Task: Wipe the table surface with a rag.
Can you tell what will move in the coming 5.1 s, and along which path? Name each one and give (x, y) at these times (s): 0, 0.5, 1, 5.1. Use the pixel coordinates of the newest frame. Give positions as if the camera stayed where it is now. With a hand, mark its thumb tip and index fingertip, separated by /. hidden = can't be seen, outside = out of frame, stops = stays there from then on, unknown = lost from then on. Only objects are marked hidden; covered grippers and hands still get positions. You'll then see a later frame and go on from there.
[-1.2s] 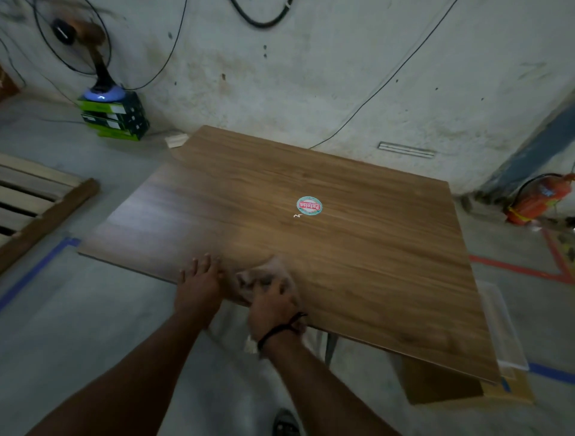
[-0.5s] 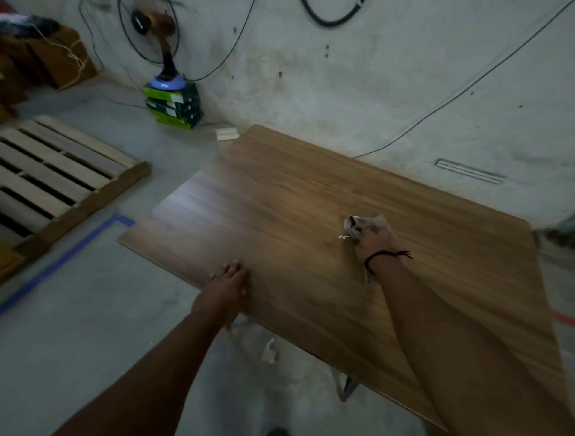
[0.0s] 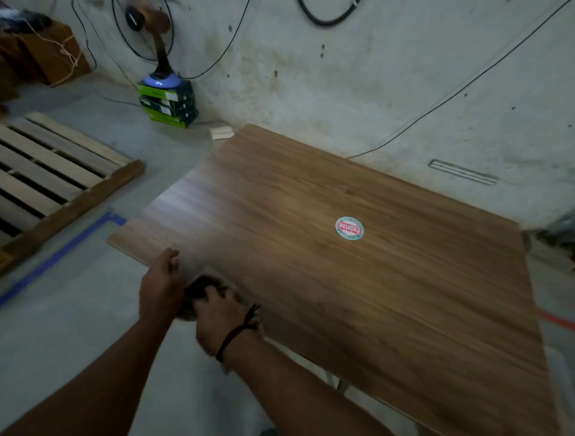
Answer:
pinkish-grey rag: (205, 290) (346, 241) (250, 239) (229, 241)
left hand: (178, 263)/(177, 250) (223, 280)/(222, 264) (180, 239)/(179, 231) (287, 340)/(283, 297)
right hand: (204, 319)/(200, 304) (343, 254)/(340, 240) (253, 257)/(244, 235) (231, 255)/(222, 249)

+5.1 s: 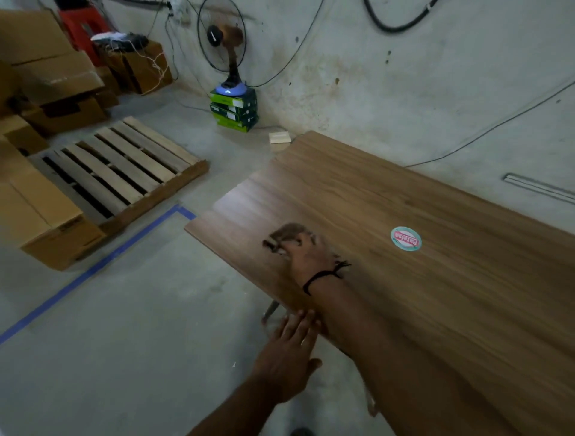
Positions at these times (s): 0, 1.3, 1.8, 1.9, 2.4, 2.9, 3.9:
pinkish-grey rag: (289, 239) (543, 418) outside outside outside outside outside
left hand: (337, 339)/(336, 298) (436, 371)/(437, 353) (566, 413)/(572, 404) outside outside outside outside
right hand: (290, 252)/(282, 245) outside/(533, 411) outside outside outside outside outside

